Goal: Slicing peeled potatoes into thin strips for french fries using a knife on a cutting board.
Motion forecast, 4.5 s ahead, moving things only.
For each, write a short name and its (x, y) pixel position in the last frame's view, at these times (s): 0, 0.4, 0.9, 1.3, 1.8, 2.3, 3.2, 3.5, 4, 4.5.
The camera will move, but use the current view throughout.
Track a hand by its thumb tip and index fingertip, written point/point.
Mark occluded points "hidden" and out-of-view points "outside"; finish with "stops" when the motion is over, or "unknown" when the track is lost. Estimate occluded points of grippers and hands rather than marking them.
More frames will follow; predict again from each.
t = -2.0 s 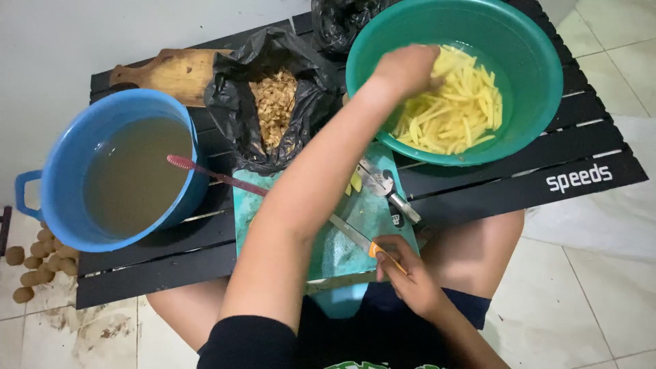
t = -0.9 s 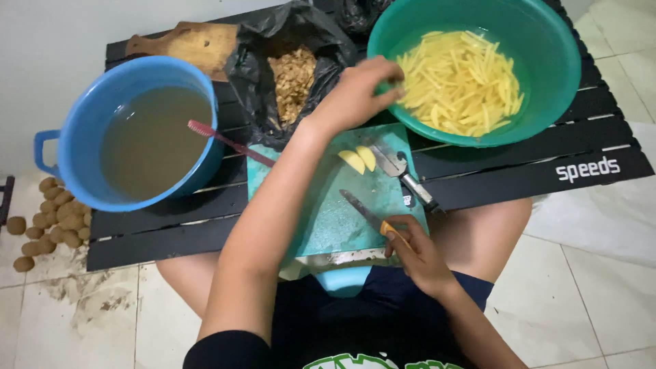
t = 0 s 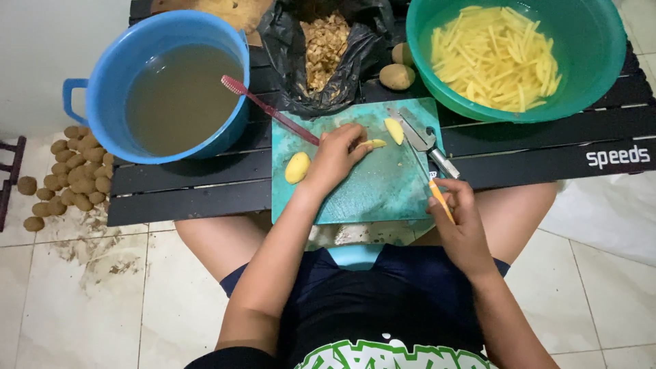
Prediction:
orange-handled knife: (429, 181) (385, 186) (377, 190) (375, 191) (370, 185) (373, 188) (386, 178) (387, 175) stops
thin peeled potato slice: (372, 145) (358, 157) (358, 156) (359, 157) (360, 155) (360, 154) (353, 158) stops
left hand: (372, 150)/(363, 145) (361, 167)/(358, 157) (360, 164)/(356, 162) stops
right hand: (433, 201)/(435, 182) (394, 203)/(391, 188) (384, 206)/(382, 192) (381, 206)/(379, 193) (372, 203)/(372, 191) (375, 204)/(376, 192) (398, 189)/(393, 179) (398, 187)/(393, 178) (397, 183)/(392, 175) (403, 177)/(399, 171)

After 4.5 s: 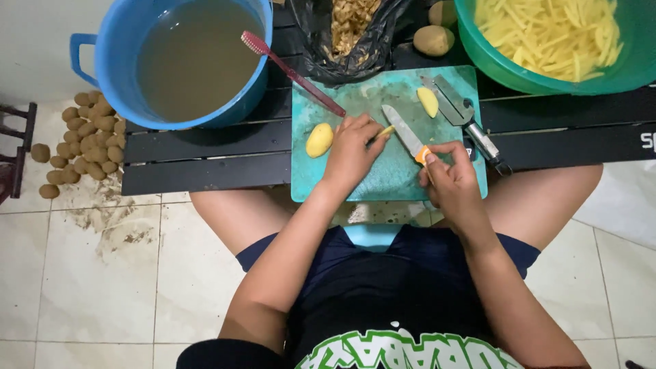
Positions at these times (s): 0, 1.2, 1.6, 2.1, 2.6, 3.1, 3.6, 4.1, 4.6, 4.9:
orange-handled knife: (417, 150) (403, 154) (406, 152) (431, 143) (432, 143) (433, 140) (452, 131) (461, 134) stops
thin peeled potato slice: (382, 133) (388, 126) (388, 126) (386, 122) (385, 125) (387, 121) (386, 118) (387, 121) stops
left hand: (388, 138)/(384, 139) (386, 135)/(381, 136) (387, 135)/(382, 136) (386, 130)/(381, 128) (387, 133)/(377, 134) (384, 129)/(379, 122) (383, 130)/(381, 111) (416, 115)/(412, 116) (375, 59)/(385, 33) (356, 81)/(364, 49)
right hand: (433, 157)/(429, 150) (408, 171)/(410, 161) (408, 166)/(410, 158) (436, 157)/(435, 145) (444, 151)/(439, 143) (443, 153)/(440, 143) (460, 144)/(457, 134) (461, 151)/(468, 138) (462, 156)/(467, 144) (464, 157)/(466, 145)

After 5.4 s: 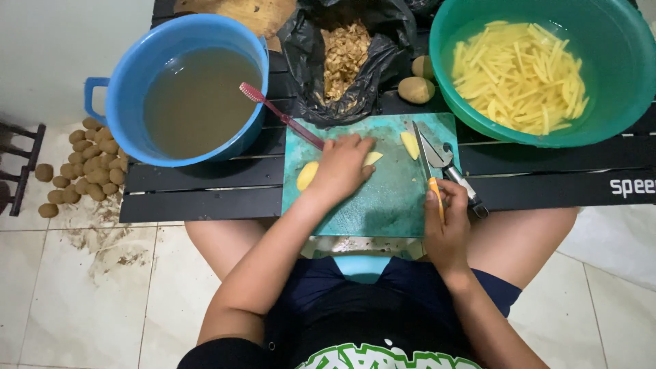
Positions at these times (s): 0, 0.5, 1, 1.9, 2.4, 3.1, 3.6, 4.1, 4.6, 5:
orange-handled knife: (429, 175) (428, 177) (420, 177) (413, 178) (404, 180) (397, 183) (395, 179) (396, 179) stops
thin peeled potato slice: (370, 159) (374, 170) (371, 190) (377, 183) (374, 181) (370, 176) (372, 177) (370, 173) stops
left hand: (371, 171)/(372, 145) (365, 173)/(371, 170) (377, 200)/(376, 184) (383, 199)/(382, 165) (381, 199)/(374, 164) (379, 194)/(369, 160) (380, 191)/(370, 170) (378, 190)/(366, 169) (381, 184)/(369, 167) (381, 184)/(368, 167)
right hand: (431, 195)/(436, 183) (431, 194)/(434, 183) (423, 194)/(426, 184) (419, 194)/(421, 185) (410, 201)/(412, 189) (408, 199)/(407, 181) (403, 195)/(399, 179) (404, 190)/(398, 178) (401, 189)/(396, 175) (401, 186)/(395, 172)

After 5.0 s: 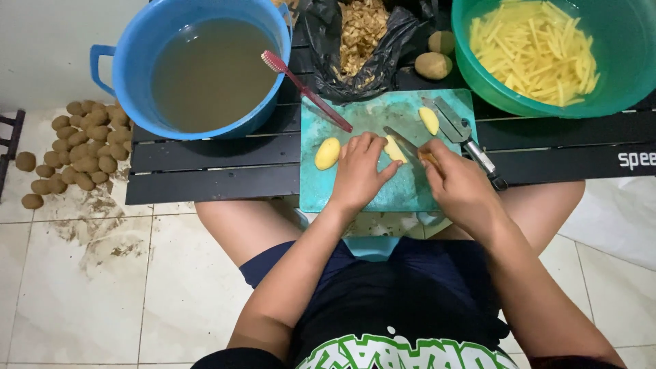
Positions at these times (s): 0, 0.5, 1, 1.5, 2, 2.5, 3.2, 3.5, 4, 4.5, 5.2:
orange-handled knife: (418, 153) (424, 172) (444, 191) (419, 159) (423, 169) (444, 193) (415, 162) (426, 182) (442, 180) (417, 166) (430, 192)
left hand: (399, 165)/(385, 147) (398, 163)/(385, 146) (396, 162)/(384, 143) (393, 162)/(383, 150) (395, 163)/(384, 152) (385, 162)/(384, 148) (385, 154)/(386, 150) stops
right hand: (426, 166)/(417, 151) (433, 185)/(425, 173) (457, 209)/(456, 205) (426, 174)/(419, 158) (434, 186)/(427, 178) (456, 207)/(454, 203) (421, 175)/(419, 161) (438, 202)/(433, 194) (454, 201)/(451, 187) (425, 175)/(419, 159) (435, 210)/(434, 202)

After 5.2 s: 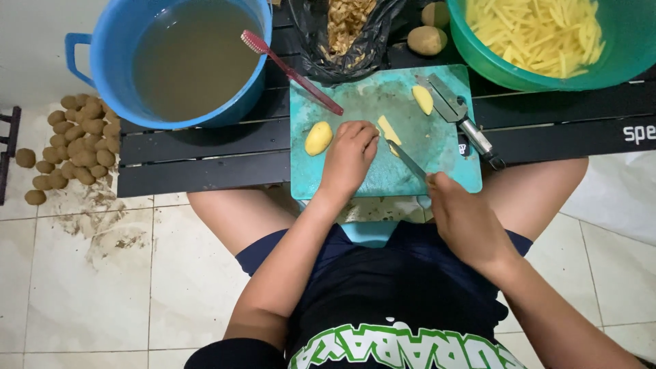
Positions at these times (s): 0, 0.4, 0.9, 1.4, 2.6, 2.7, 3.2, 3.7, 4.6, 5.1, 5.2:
orange-handled knife: (424, 177) (424, 182) (439, 169) (433, 174) (601, 52) (599, 58) (573, 128) (625, 148) (468, 148) (440, 156) (437, 157)
thin peeled potato slice: (390, 133) (390, 133) (390, 133) (390, 139) outside hidden hidden hidden hidden hidden hidden
peeled potato wedge: (422, 99) (422, 99) (422, 99) (422, 99) (422, 99) (422, 99) (422, 99) (422, 99) (402, 133) (397, 130) (394, 132)
left hand: (377, 138)/(378, 135) (374, 138)/(376, 132) (375, 140)/(377, 134) (386, 151)/(384, 136) (542, 19)/outside (537, 15)/outside (458, 69)/(466, 54) (423, 98)/(426, 84) (385, 143)/(398, 138) (388, 136)/(388, 126) (385, 133)/(378, 125)
right hand: (429, 196)/(430, 188) (432, 200)/(429, 186) (452, 181)/(450, 166) (450, 180)/(442, 167) (598, 78)/(616, 45) (591, 87)/(602, 55) (562, 161)/(565, 134) (623, 188)/(634, 156) (476, 173)/(474, 148) (452, 170)/(447, 152) (449, 170)/(442, 156)

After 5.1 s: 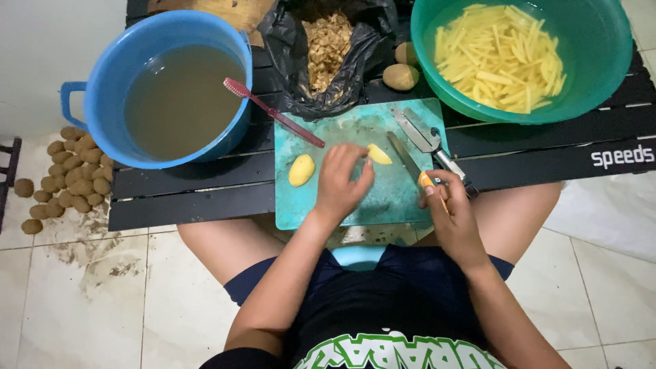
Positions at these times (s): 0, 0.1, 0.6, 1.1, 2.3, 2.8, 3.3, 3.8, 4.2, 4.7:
orange-handled knife: (420, 176) (417, 177) (415, 196) (397, 193) (403, 189) (396, 197) (394, 198) (395, 199) (396, 202) (409, 199)
peeled potato wedge: (378, 154) (377, 155) (363, 160) (364, 161) stops
left hand: (370, 160)/(370, 151) (369, 157)/(362, 149) (372, 167)/(364, 156) (368, 169)/(364, 160) stops
right hand: (431, 189)/(426, 172) (429, 189)/(422, 176) (429, 214)/(420, 196) (405, 212)/(402, 196) (409, 207)/(407, 193) (402, 216)/(399, 204) (401, 216)/(398, 203) (401, 217)/(396, 205) (400, 219)/(398, 207) (417, 218)/(414, 205)

